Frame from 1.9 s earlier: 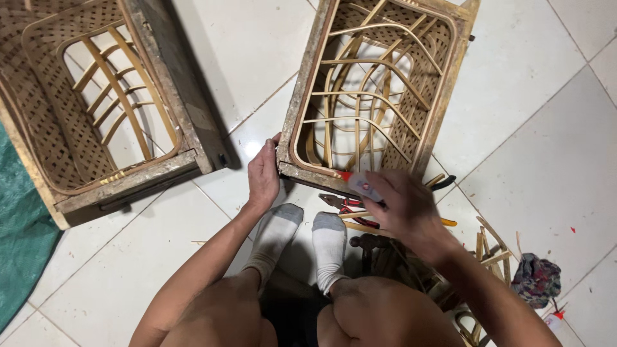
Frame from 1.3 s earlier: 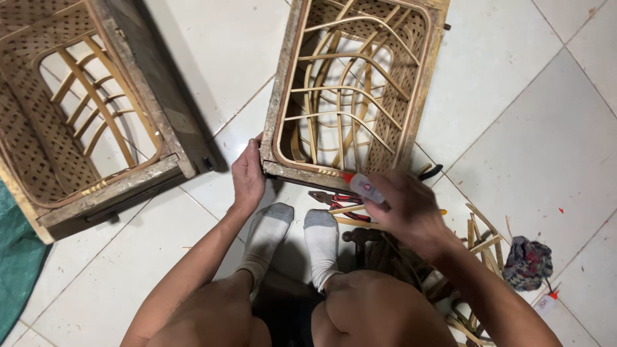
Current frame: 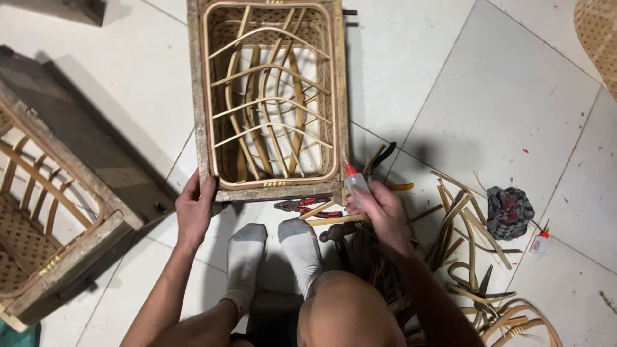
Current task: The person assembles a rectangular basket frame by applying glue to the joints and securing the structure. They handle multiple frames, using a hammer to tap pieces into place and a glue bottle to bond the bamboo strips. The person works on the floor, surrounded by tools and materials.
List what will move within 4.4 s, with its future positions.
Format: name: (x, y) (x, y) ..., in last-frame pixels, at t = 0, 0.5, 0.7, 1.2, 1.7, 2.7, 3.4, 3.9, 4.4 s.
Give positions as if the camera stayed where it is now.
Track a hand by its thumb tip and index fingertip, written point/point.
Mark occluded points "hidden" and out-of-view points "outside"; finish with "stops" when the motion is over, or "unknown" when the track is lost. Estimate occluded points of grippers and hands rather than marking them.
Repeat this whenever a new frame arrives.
small glue bottle with red nozzle: (357, 184) (353, 177) (353, 182) (352, 193) (350, 163) (351, 116) (352, 61) (352, 6) outside
left hand: (209, 181)/(202, 169) (217, 184)/(205, 171) stops
right hand: (360, 190)/(353, 189) (358, 176)/(352, 183) (357, 184)/(351, 191) (356, 194)/(350, 203) (355, 163)/(351, 171) (356, 112)/(348, 123) (350, 67)/(354, 71) (355, 21)/outside (353, 7)/outside

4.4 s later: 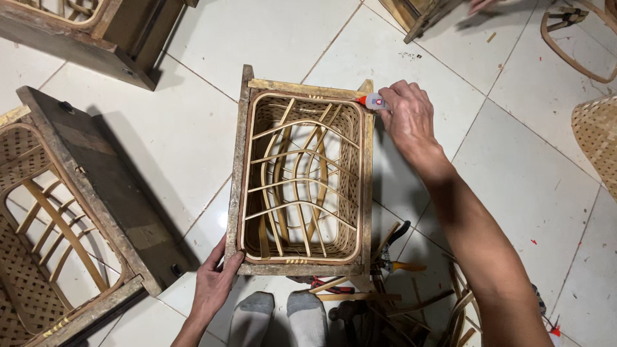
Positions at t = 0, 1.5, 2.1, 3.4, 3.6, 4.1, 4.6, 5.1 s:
small glue bottle with red nozzle: (376, 101) (313, 91) (264, 149) (247, 187) (246, 188) (242, 200) (263, 130) (263, 103)
left hand: (240, 254)/(227, 235) (241, 251)/(230, 229) (237, 250)/(226, 230) (230, 250)/(223, 230) (231, 251)/(224, 230) (214, 248)/(224, 234) stops
right hand: (382, 108)/(380, 91) (322, 98)/(317, 81) (283, 139)/(259, 137) (271, 171)/(243, 175) (270, 174)/(242, 176) (254, 187)/(240, 185) (273, 128)/(263, 120) (280, 91)/(262, 90)

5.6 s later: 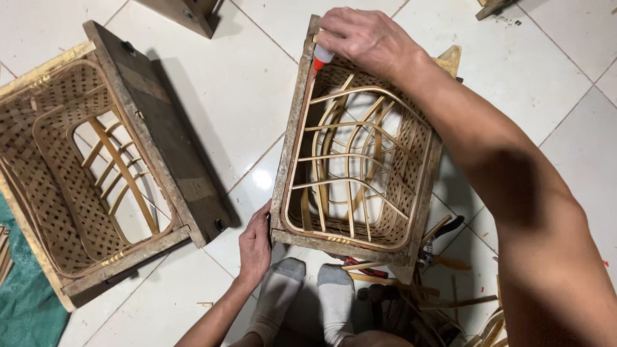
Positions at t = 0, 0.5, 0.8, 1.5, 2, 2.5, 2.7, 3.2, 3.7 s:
small glue bottle with red nozzle: (324, 53) (379, 25) (430, 81) (406, 67) (442, 171) (419, 228) (419, 230) (402, 273) (431, 224)
left hand: (262, 215)/(270, 201) (267, 221)/(266, 202) (289, 239)/(261, 202) (288, 243)/(263, 204) (288, 248)/(266, 207) (282, 240)/(268, 210) (283, 238)/(268, 209) stops
right hand: (343, 36)/(321, 36) (388, 36)/(390, 10) (426, 94)/(436, 69) (420, 78)/(418, 58) (441, 173)/(433, 174) (425, 230)/(415, 234) (425, 235)/(416, 237) (397, 287)/(409, 265) (417, 231)/(435, 208)

